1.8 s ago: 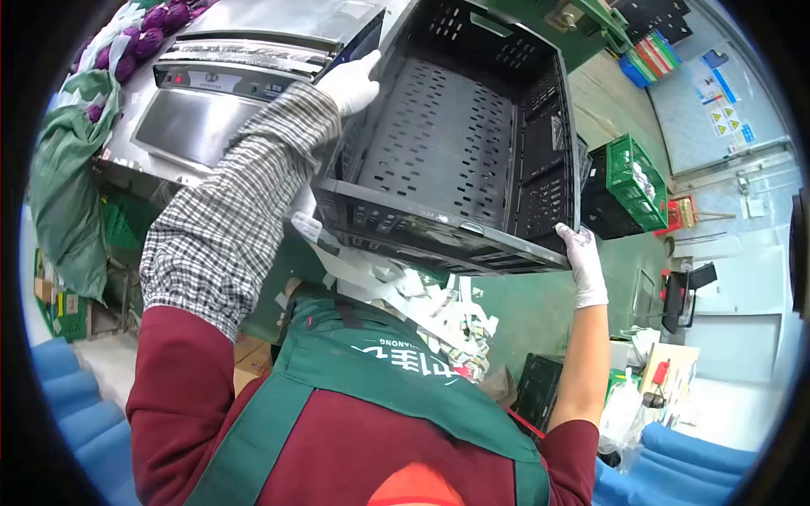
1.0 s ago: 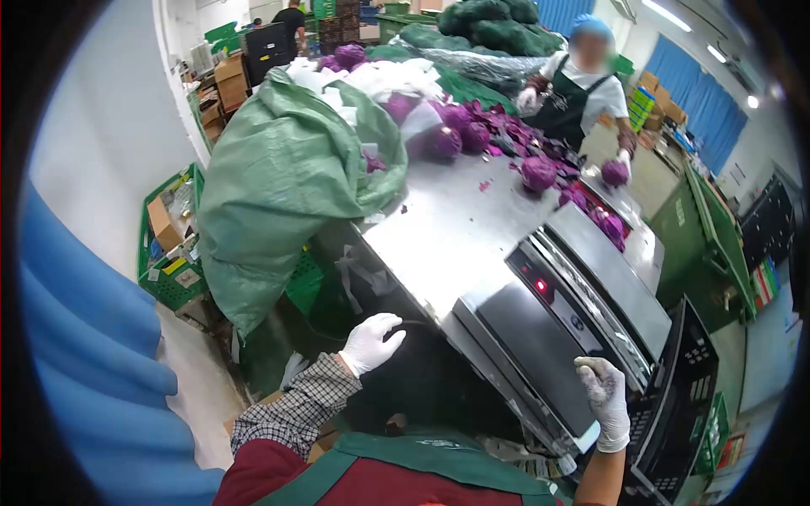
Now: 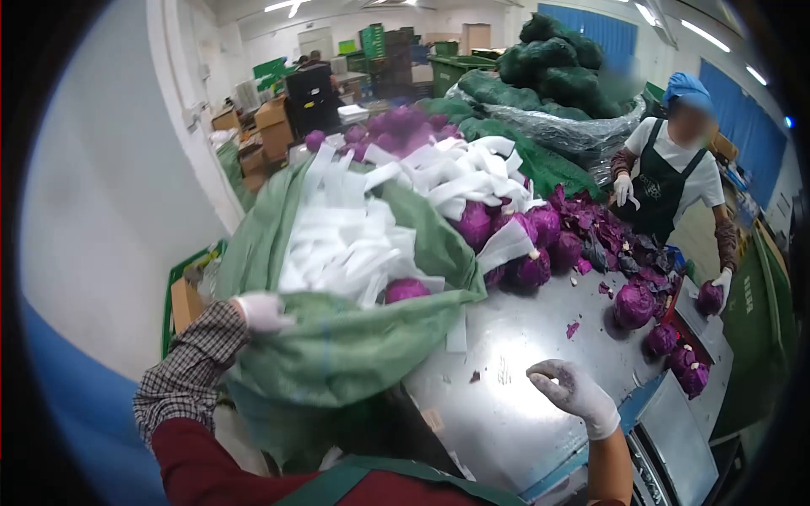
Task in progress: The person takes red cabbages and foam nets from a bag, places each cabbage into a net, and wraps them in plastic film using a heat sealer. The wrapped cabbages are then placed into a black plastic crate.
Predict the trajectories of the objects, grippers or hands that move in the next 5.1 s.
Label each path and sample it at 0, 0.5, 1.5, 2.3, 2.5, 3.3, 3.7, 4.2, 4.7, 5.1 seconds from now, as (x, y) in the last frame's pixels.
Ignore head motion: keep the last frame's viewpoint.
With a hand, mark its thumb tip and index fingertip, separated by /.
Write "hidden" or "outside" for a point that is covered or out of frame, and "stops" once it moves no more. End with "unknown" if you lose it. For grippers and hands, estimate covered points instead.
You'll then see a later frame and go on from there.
green woven sack: (335, 316) (342, 287) stops
bunch of white foam nets: (456, 175) (462, 173) (470, 223) (481, 219) (488, 242) (480, 262) (490, 279) stops
white foam net sleeve: hidden hidden hidden hidden hidden hidden hidden hidden (550, 311) (610, 282)
red cabbage: hidden hidden hidden hidden hidden (538, 194) (541, 206) (559, 264) (588, 351) (588, 351)
large red cabbage: hidden hidden (517, 248) (513, 247) (516, 272) (520, 307) stops
left hand: (301, 318)/(277, 313) (420, 143)/(414, 127) (479, 158)/(479, 161) (479, 174)/(476, 176) (483, 176)/(481, 179) (514, 222)/(515, 227) (541, 202)/(539, 197) (548, 256)/(560, 253) (490, 232)/(493, 222) (486, 194)/(480, 189)
right hand: (533, 380)/(532, 374) (532, 269)/(540, 272) (512, 174)/(510, 172) (522, 167)/(511, 173) (533, 182)/(522, 187) (555, 289)/(557, 282) (579, 232)/(585, 233) (576, 286)/(580, 288) (591, 303)/(595, 308) (648, 287)/(651, 286)

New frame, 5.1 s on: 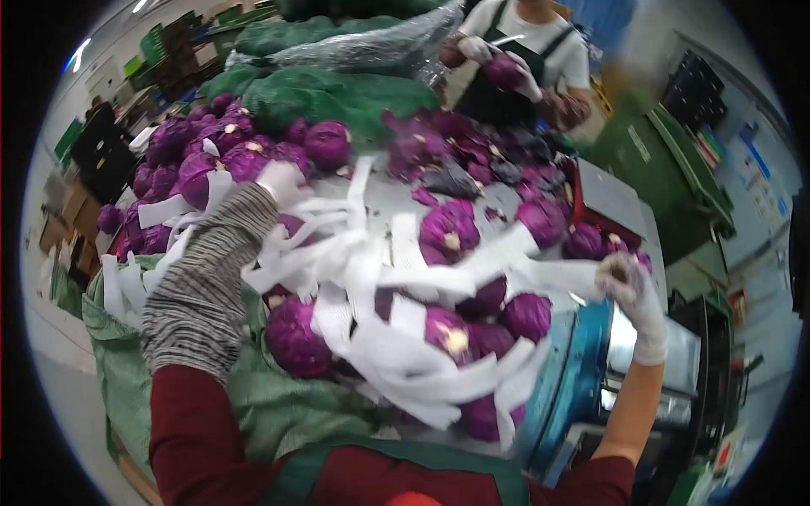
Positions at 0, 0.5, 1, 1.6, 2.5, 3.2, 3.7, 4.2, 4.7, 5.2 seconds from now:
white foam net sleeve: (551, 275) (536, 469) outside (522, 468) (512, 475) (491, 426) (496, 456) (517, 469) (630, 396) (687, 361)
red cabbage: (491, 415) (491, 415) (491, 415) (491, 415) (491, 415) (491, 415) (494, 452) (520, 465) (635, 403) (689, 366)
left hand: (309, 192)/(299, 186) (642, 405)/(631, 380) (565, 471)/(567, 462) (561, 430)/(565, 426) (480, 475)/(488, 474) (451, 421)/(461, 438) (463, 437)/(478, 428) (533, 472)/(546, 447) (638, 423)/(649, 400) (687, 362)/(676, 355)
right hand: (607, 274)/(610, 270) (671, 447)/(667, 427) (599, 464)/(598, 453) (596, 443)/(592, 428) (546, 449)/(542, 443) (532, 403)/(528, 402) (527, 449)/(538, 430) (594, 452)/(574, 465) (667, 407)/(658, 404) (710, 353)/(698, 338)

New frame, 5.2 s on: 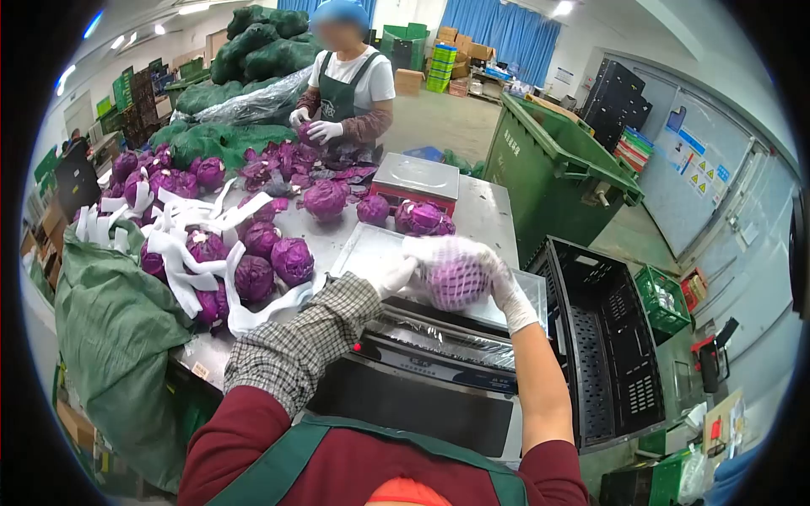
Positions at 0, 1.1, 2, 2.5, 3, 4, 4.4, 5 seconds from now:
white foam net sleeve: (453, 272) (443, 257) (399, 419) (390, 440) (381, 457) (610, 428) (588, 404) hidden
red cabbage: (456, 276) (444, 260) (399, 420) (390, 440) (382, 457) (610, 428) (588, 404) hidden
clear plastic film: hidden (449, 234) (434, 379) (395, 436) (383, 456) (602, 424) (588, 403) hidden
left hand: (421, 259)/(420, 261) (359, 219)/(373, 205) (376, 389)/(391, 411) (333, 399)/(337, 398) (344, 446)/(340, 444) (550, 408)/(570, 431) (385, 414)/(404, 409) (227, 333)/(230, 315)
right hand: (482, 252)/(473, 246) (571, 259)/(559, 262) (446, 458)/(436, 438) (474, 460)/(466, 461) (410, 467)/(405, 469) (621, 430)/(620, 387) (594, 380)/(586, 382) (622, 351)/(616, 344)

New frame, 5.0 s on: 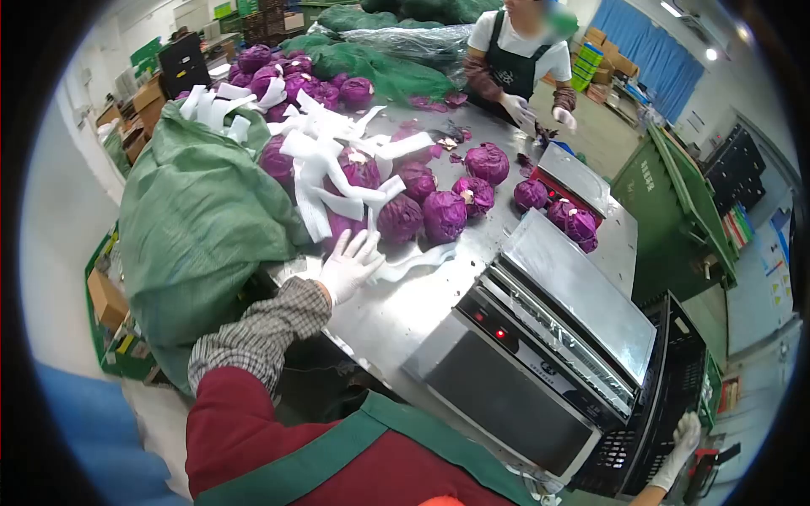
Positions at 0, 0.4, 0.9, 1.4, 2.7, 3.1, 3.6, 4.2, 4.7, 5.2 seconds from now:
white foam net sleeve: (411, 262) (432, 217) (365, 285) (404, 187) (445, 204) (458, 196) (448, 215) (412, 193) (417, 230) (534, 284)
red cabbage: (443, 215) (443, 215) (443, 215) (443, 215) (443, 215) (444, 217) (445, 219) (424, 183) (418, 233) (539, 288)
left hand: (366, 274)/(378, 257) (395, 213)/(406, 197) (392, 217)/(409, 206) (393, 218)/(402, 220) (415, 199)/(424, 207) (430, 166)/(438, 183) (443, 188)/(435, 193) (434, 173)/(455, 183) (417, 239)/(449, 238) (507, 266)/(535, 251)
right hand: (688, 424)/(686, 415) (454, 269)/(464, 237) (423, 221)/(418, 221) (448, 215)/(442, 213) (491, 188)/(486, 188) (499, 196)/(494, 198) (484, 221)/(478, 216) (480, 206)/(465, 205) (500, 245)/(468, 234) (564, 295)/(552, 274)

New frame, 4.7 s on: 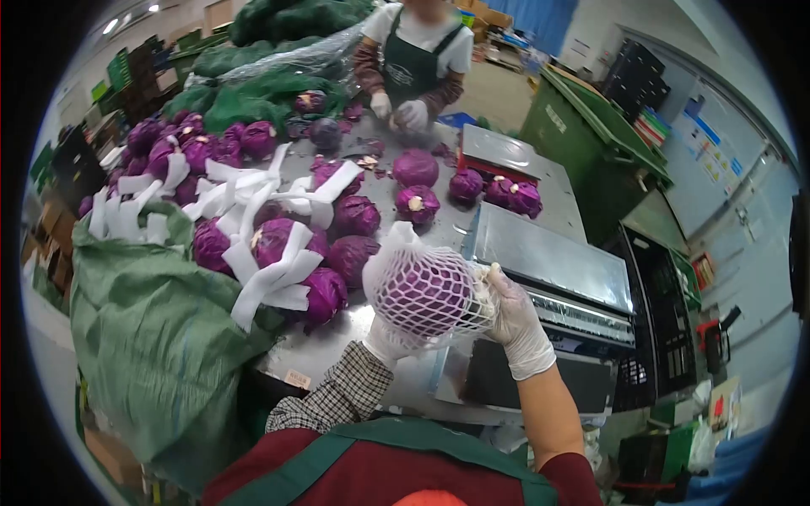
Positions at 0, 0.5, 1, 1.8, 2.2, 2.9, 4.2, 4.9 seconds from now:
white foam net sleeve: (421, 288) (563, 305) (612, 267) (626, 262) (626, 262) (589, 382) (565, 449) (703, 348)
red cabbage: (424, 291) (561, 301) (614, 267) (632, 262) (632, 262) (595, 381) (571, 448) (707, 347)
clear plastic film: hidden hidden hidden (576, 317) (617, 251) (581, 358) (553, 451) (697, 347)
left hand: (417, 292)/(441, 275) (521, 290)/(535, 265) (593, 251)/(588, 236) (525, 293)/(506, 298) (596, 257)/(597, 216) (584, 357)/(564, 368) (554, 418)/(558, 406) (694, 343)/(678, 333)
right hand: (495, 266)/(461, 267) (561, 284)/(540, 268) (614, 244)/(602, 233) (620, 325)/(623, 331) (644, 269)/(644, 248) (597, 384)/(587, 371) (566, 405)/(557, 403) (722, 353)/(704, 338)

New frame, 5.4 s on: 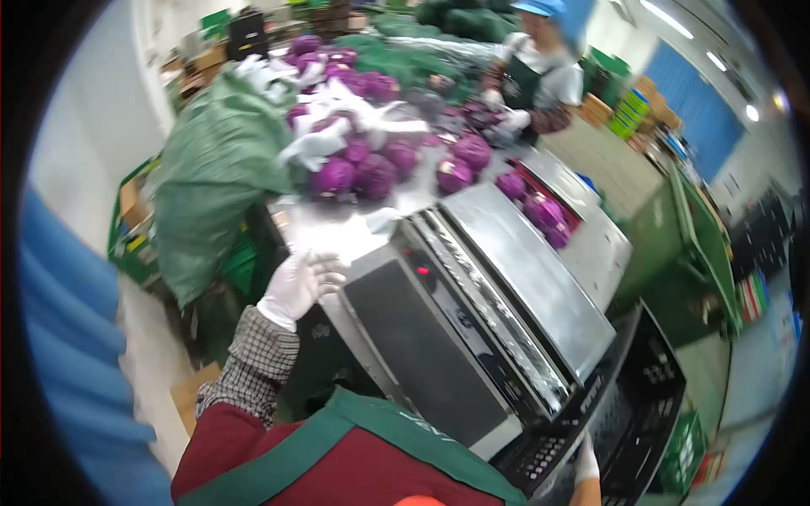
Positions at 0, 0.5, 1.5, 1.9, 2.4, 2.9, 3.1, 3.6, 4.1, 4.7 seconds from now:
white foam net sleeve: hidden hidden (314, 141) (316, 149) (317, 184) (326, 196) (338, 204) (320, 208) (323, 108) (325, 111)
left hand: (302, 240)/(334, 256) (332, 191)/(330, 185) (305, 134)/(317, 124) (321, 114)/(327, 114) (346, 148)/(356, 142) (338, 161)/(343, 160) (327, 156)/(326, 160) (309, 181)/(315, 185) (298, 95)/(312, 108) (311, 117)/(325, 119)
right hand: (584, 433)/(573, 432) (653, 425)/(648, 420) (321, 131)/(326, 136) (332, 132)/(339, 136) (356, 133)/(356, 135) (366, 152)/(364, 156) (363, 185)/(356, 187) (345, 200)/(344, 203) (366, 95)/(360, 93) (344, 81)/(343, 86)

